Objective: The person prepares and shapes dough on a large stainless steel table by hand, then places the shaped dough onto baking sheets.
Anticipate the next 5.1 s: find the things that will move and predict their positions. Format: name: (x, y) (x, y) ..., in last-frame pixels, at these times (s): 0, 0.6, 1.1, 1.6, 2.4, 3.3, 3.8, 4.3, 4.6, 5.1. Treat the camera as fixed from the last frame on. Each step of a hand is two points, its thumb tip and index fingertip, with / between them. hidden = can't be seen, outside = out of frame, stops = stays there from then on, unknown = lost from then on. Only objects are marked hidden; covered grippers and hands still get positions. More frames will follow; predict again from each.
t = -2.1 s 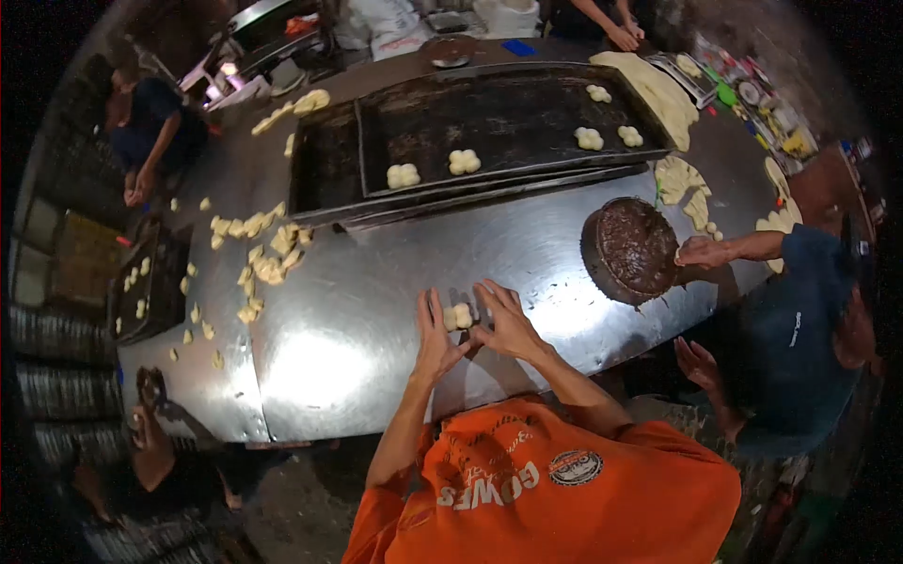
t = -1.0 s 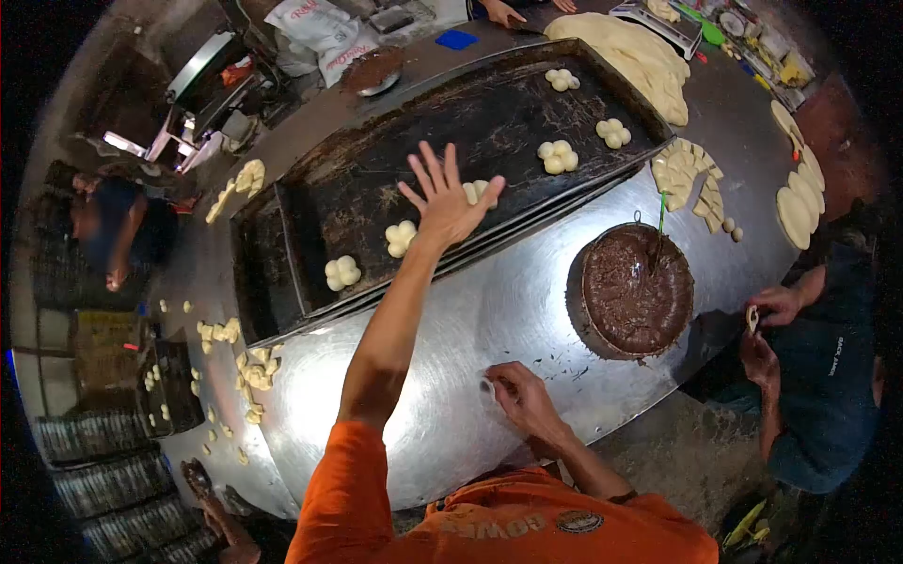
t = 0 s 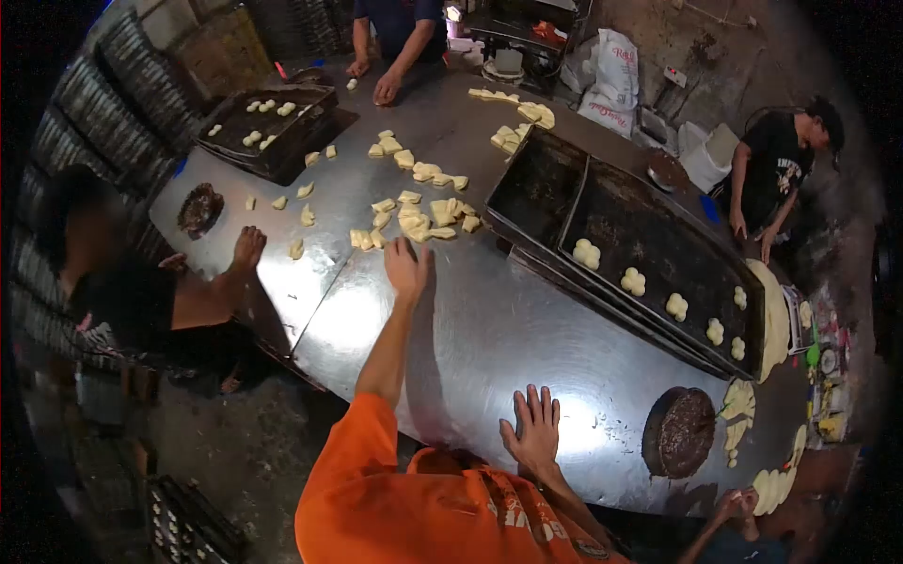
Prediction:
small dough ball: hidden (453, 290) (542, 409) (581, 409) hidden hidden (569, 382) stops
small dough ball: hidden (441, 279) (439, 389) (481, 338) hidden hidden (486, 349) stops
left hand: (427, 248)/(403, 233) (454, 296)/(450, 293) (415, 384)/(412, 374) (464, 340)/(464, 322) (420, 383)/(414, 378) (501, 352)/(494, 336) (451, 270)/(450, 265) (491, 401)/(486, 392) (462, 381)/(461, 373) (461, 389)/(462, 380)
right hand: (505, 423)/(520, 395) (509, 412)/(532, 385) (541, 415)/(537, 405) (573, 415)/(580, 404) (525, 425)/(529, 419) (568, 368)/(578, 361) (458, 394)/(458, 383) (525, 426)/(528, 422) (544, 427)/(548, 422) (541, 445)/(550, 439)

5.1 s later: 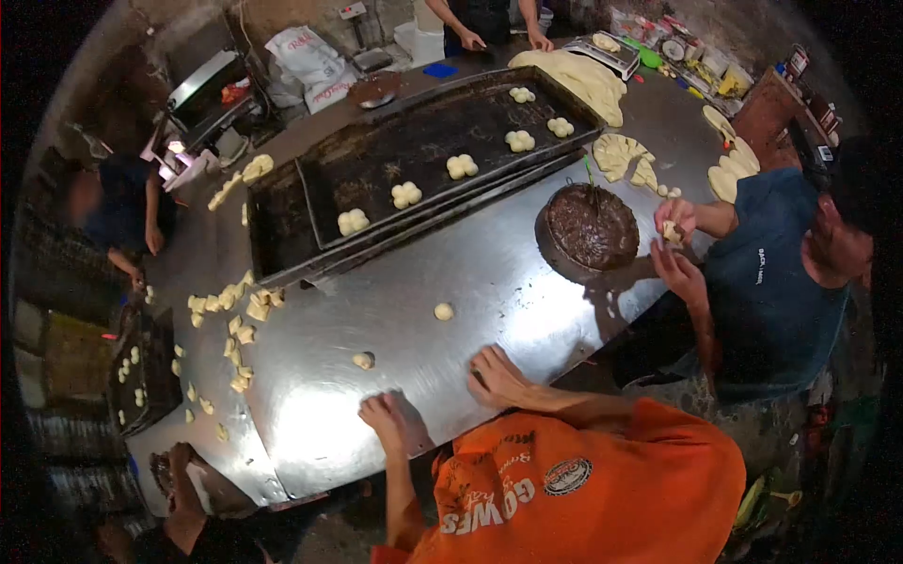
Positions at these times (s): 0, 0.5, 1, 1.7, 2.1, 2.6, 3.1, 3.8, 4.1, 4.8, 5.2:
small dough ball: (443, 312) (443, 312) (455, 312) (515, 322) (582, 251) (585, 258) (563, 282) (460, 307) (467, 312) hidden hidden
left hand: (386, 401)/(379, 395) (405, 311)/(395, 296) (441, 316)/(448, 307) (501, 332)/(501, 325) (495, 324)/(496, 312) (507, 308)/(506, 297) (513, 315)/(514, 299) (424, 307)/(430, 285) (459, 333)/(447, 304) (410, 386)/(392, 373) (397, 395)/(382, 383)
right hand: (473, 377)/(474, 365) (433, 377)/(431, 362) (478, 319)/(473, 307) (530, 312)/(519, 305) (588, 252)/(584, 243) (588, 252)/(581, 245) (574, 274)/(563, 266) (478, 320)/(469, 298) (470, 324)/(462, 310) (449, 378)/(445, 372) (455, 386)/(446, 378)

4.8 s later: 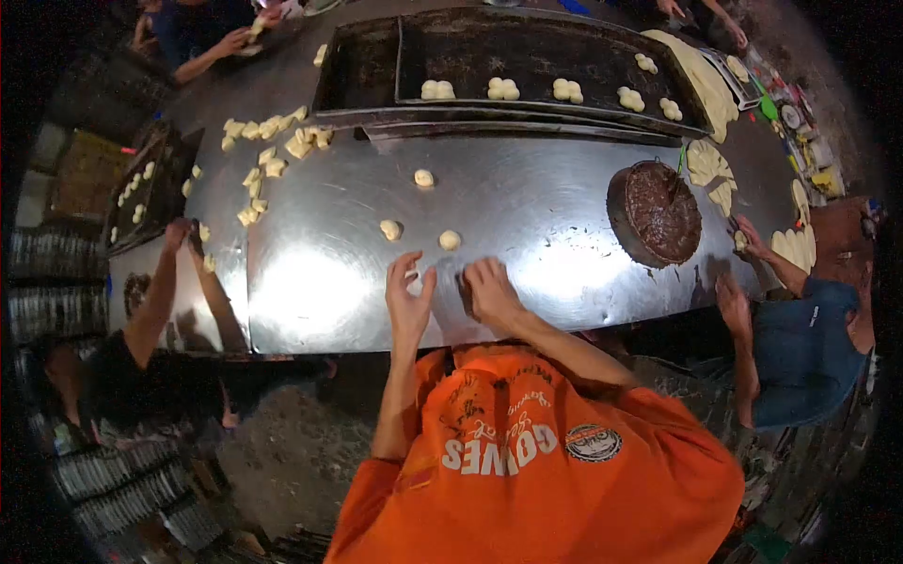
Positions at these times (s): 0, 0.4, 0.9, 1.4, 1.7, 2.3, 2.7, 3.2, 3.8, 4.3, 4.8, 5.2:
small dough ball: hidden hidden (507, 267) (499, 245) (493, 231) stops
small dough ball: (449, 240) (449, 240) (452, 241) (458, 226) (524, 248) (647, 236) (592, 224) (488, 211) (449, 246) hidden hidden hidden
left hand: (434, 272)/(421, 252) (418, 275)/(407, 258) (445, 253)/(459, 232) (451, 227)/(448, 220) (514, 245)/(515, 243) (538, 241)/(540, 233) (564, 237)/(566, 226) (448, 201)/(458, 192) (438, 249)/(437, 229) (391, 291)/(376, 275) (362, 287)/(356, 276) (391, 228)/(384, 221)
right hand: (473, 282)/(471, 275) (474, 293)/(468, 281) (502, 274)/(502, 254) (457, 232)/(453, 217) (537, 246)/(526, 235) (648, 237)/(645, 228) (604, 228)/(592, 220) (503, 228)/(495, 211) (453, 251)/(453, 236) (421, 307)/(418, 297) (448, 271)/(445, 262) (453, 263)/(451, 252)

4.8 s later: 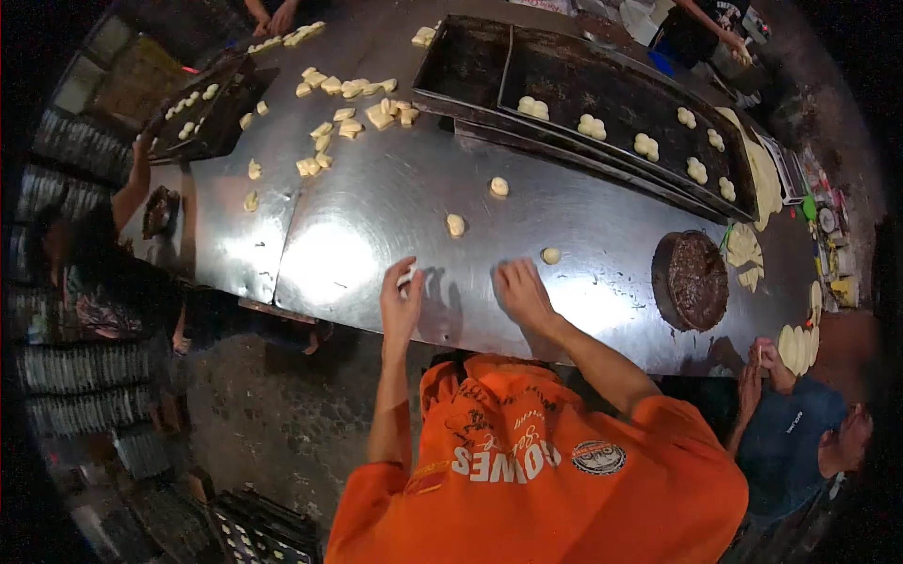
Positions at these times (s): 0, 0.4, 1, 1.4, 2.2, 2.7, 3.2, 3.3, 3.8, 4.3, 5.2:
small dough ball: (456, 224) (462, 228) (535, 251) (559, 263) (572, 275) (688, 294) (680, 305) (685, 304) (612, 271) (561, 258) hidden
left hand: (418, 272)/(413, 260) (458, 224)/(453, 215) (527, 255)/(527, 243) (552, 259)/(551, 249) (561, 274)/(561, 264) (610, 298)/(614, 274) (607, 274)/(610, 263) (612, 274)/(614, 263) (606, 248)/(606, 237) (555, 275)/(562, 245) (415, 278)/(406, 266)
right hand: (499, 280)/(499, 272) (506, 274)/(508, 263) (547, 261)/(545, 245) (571, 267)/(563, 255) (587, 277)/(574, 262) (686, 299)/(689, 289) (682, 309)/(682, 299) (688, 301)/(685, 294) (636, 282)/(628, 266) (563, 269)/(565, 257) (472, 256)/(475, 245)

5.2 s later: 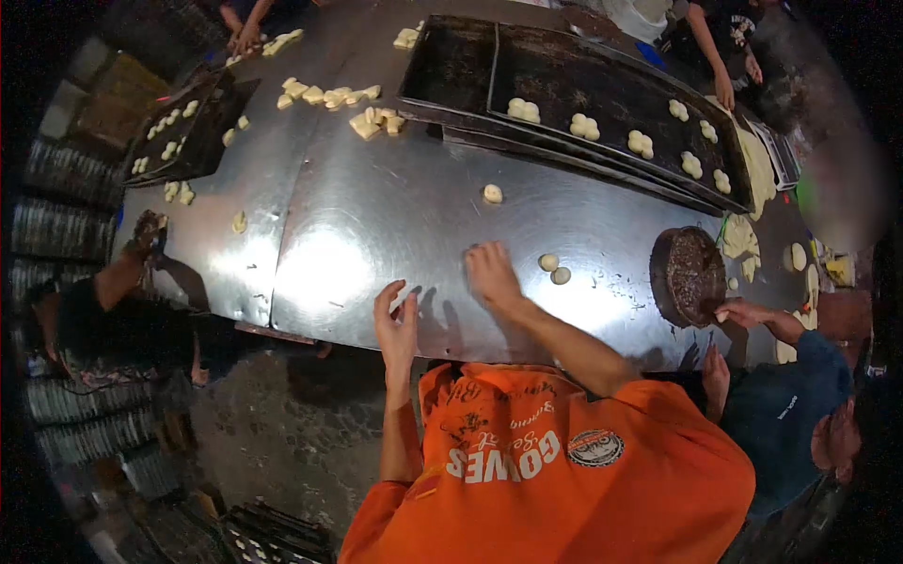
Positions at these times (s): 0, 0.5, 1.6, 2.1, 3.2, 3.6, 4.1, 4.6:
small dough ball: (492, 193) (492, 193) (603, 294) (685, 288) (561, 267) (511, 278) (457, 260) (467, 291)
left hand: (413, 297)/(403, 284) (477, 204)/(471, 191) (597, 287)/(596, 281) (626, 294)/(627, 285) (545, 266)/(546, 236) (500, 286)/(497, 254) (457, 274)/(452, 246) (388, 309)/(370, 290)
right hand: (468, 267)/(471, 256) (483, 292)/(482, 282) (620, 299)/(609, 283) (688, 292)/(689, 284) (580, 289)/(578, 264) (522, 276)/(520, 266) (468, 264)/(465, 256) (492, 265)/(485, 258)

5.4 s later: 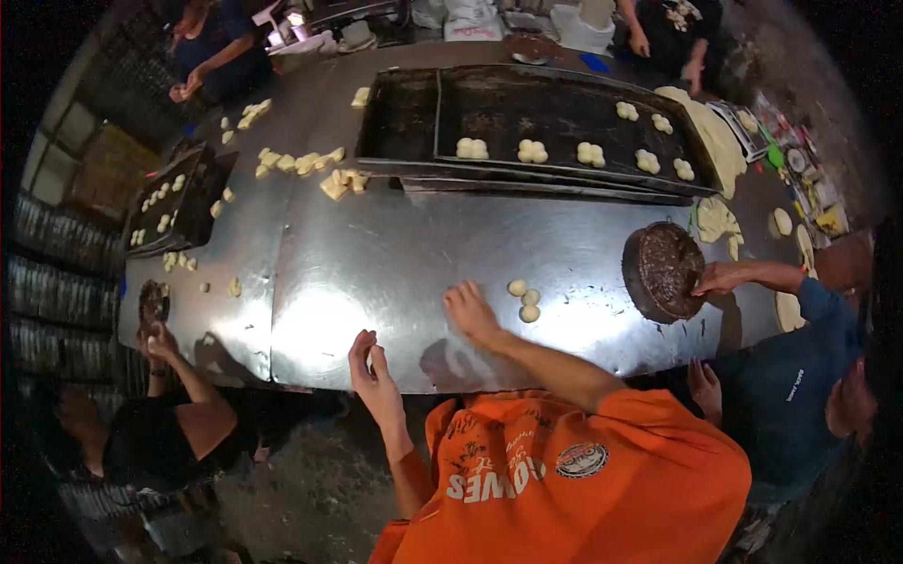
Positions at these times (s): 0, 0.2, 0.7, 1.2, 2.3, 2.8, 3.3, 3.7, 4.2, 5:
small dough ball: (516, 288) (516, 288) (516, 288) (519, 287) (493, 264) hidden hidden hidden (495, 80) (495, 80)
small dough ball: (531, 298) (531, 298) (531, 298) (530, 294) (501, 270) hidden hidden hidden (497, 88) (497, 88)
small dough ball: (529, 313) (529, 313) (529, 313) (522, 304) (497, 275) hidden hidden hidden (486, 88) (486, 88)
small dough ball: (459, 315) (464, 312) (477, 305) (513, 294) (490, 268) (528, 272) (497, 82) (523, 62) stops
left hand: (376, 348)/(367, 332) (391, 325)/(383, 309) (479, 312)/(470, 288) (507, 311)/(512, 283) (482, 282)/(485, 256) (513, 282)/(513, 252) (483, 106)/(482, 99) (499, 99)/(476, 76) (582, 169)/(585, 138) (583, 171)/(589, 135)
right hand: (452, 309)/(452, 302) (466, 335)/(462, 325) (531, 336)/(535, 328) (519, 307)/(534, 296) (495, 282)/(493, 258) (524, 288)/(527, 273) (517, 299)/(517, 294) (727, 361)/(731, 349) (619, 183)/(623, 164) (605, 175)/(603, 144)

